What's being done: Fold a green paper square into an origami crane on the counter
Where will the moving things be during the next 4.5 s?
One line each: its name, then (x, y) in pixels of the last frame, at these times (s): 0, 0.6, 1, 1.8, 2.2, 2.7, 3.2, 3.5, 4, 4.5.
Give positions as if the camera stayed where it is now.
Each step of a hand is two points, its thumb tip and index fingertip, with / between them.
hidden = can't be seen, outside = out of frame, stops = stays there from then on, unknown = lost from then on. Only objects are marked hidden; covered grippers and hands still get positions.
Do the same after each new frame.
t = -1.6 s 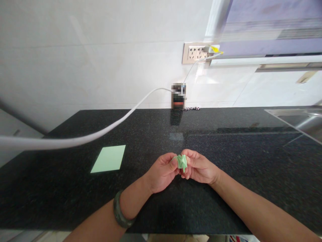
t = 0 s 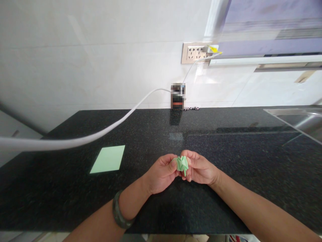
green origami crane: (183, 163) (183, 163) (182, 163) (181, 161) (180, 158) (180, 146) (175, 147) (175, 146) (189, 132) (198, 126)
left hand: (177, 162)/(182, 166) (177, 161)/(182, 167) (177, 161)/(181, 167) (177, 160)/(180, 167) (176, 158)/(180, 164) (167, 146)/(167, 153) (166, 146)/(167, 151) (167, 144)/(165, 150) (185, 131)/(180, 134) (193, 126)/(187, 126)
right hand: (187, 159)/(185, 162) (187, 159)/(184, 162) (187, 158)/(184, 161) (186, 157)/(184, 159) (186, 156)/(184, 158) (188, 147)/(187, 151) (184, 147)/(185, 152) (185, 145)/(186, 148) (196, 131)/(197, 134) (206, 126)/(205, 127)

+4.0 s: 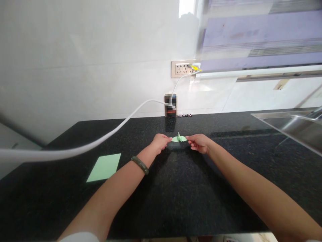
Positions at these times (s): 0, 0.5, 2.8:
green origami crane: (179, 138) (189, 133) (188, 133)
green paper square: (104, 167) (104, 167) (109, 163)
left hand: (175, 138)/(171, 141) (184, 133)/(179, 133) (112, 168)/(113, 172)
right hand: (186, 138)/(187, 140) (196, 132)/(196, 133) (163, 167)/(166, 168)

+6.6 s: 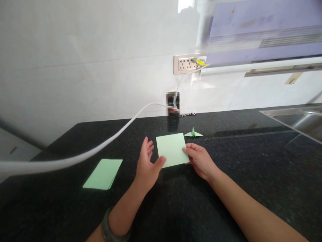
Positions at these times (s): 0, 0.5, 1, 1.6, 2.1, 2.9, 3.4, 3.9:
green paper square: (172, 150) (164, 157) (168, 150) (166, 156) (168, 158) (169, 158) (168, 159) (168, 165)
left hand: (163, 155)/(148, 138) (154, 149)/(161, 147) (145, 149)/(163, 144) (164, 157)/(165, 153) (163, 157)/(166, 154) (163, 157)/(168, 155) (163, 157)/(168, 156) (166, 162)/(166, 160)
right hand: (183, 149)/(183, 151) (180, 157)/(176, 143) (176, 159)/(174, 158) (176, 156)/(180, 150) (177, 155)/(179, 159) (178, 153)/(181, 160) (178, 153)/(181, 160) (174, 160)/(178, 166)

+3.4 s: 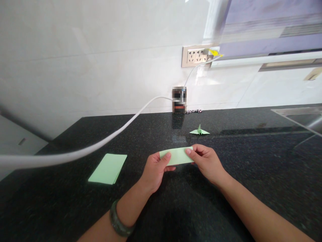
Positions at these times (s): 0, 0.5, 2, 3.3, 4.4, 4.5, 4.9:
green paper square: (177, 156) (176, 163) (176, 162) (180, 163) (179, 157) stops
left hand: (171, 154)/(176, 153) (174, 160)/(174, 157) (173, 159)/(175, 156) (177, 160)/(176, 162) (176, 159)/(175, 162) (176, 158)/(174, 161) (174, 157)/(174, 160)
right hand: (187, 151)/(190, 158) (183, 157)/(187, 164) (184, 156)/(187, 163) (177, 163)/(175, 163) (185, 153)/(184, 156) stops

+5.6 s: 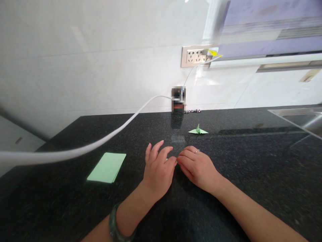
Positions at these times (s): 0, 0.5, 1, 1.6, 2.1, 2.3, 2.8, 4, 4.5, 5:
left hand: (175, 161)/(176, 162) (174, 165)/(175, 166) (171, 163)/(173, 168) (174, 163)/(176, 166) (174, 163)/(177, 163) (173, 162)/(175, 166) (167, 154)/(168, 157) (176, 160)/(173, 156) (176, 158)/(182, 162) (176, 163)/(178, 159)
right hand: (180, 163)/(178, 164) (179, 165)/(177, 166) (182, 163)/(181, 166) (181, 165)/(179, 167) (181, 164)/(179, 165) (182, 164)/(179, 165) (195, 148)/(194, 151) (182, 157)/(181, 157) (188, 157)/(182, 156) (180, 158)/(179, 159)

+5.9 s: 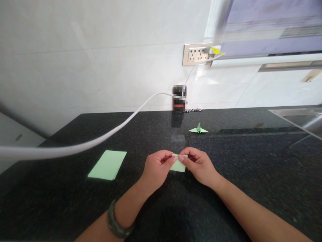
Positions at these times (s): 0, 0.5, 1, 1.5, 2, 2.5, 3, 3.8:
green paper square: (178, 163) (178, 163) (178, 163) (177, 160) (176, 159) (174, 158) (178, 161) (179, 167)
left hand: (176, 158)/(177, 158) (176, 158)/(176, 159) (173, 157)/(176, 159) (171, 156)/(174, 157) (171, 156)/(173, 157) (168, 154)/(170, 154) (173, 157)/(175, 159) (177, 160)/(179, 165)
right hand: (180, 157)/(180, 159) (180, 157)/(180, 160) (178, 159)/(179, 158) (181, 156)/(180, 158) (181, 158)/(179, 158) (183, 157)/(181, 150) (184, 152)/(183, 158) (180, 157)/(181, 162)

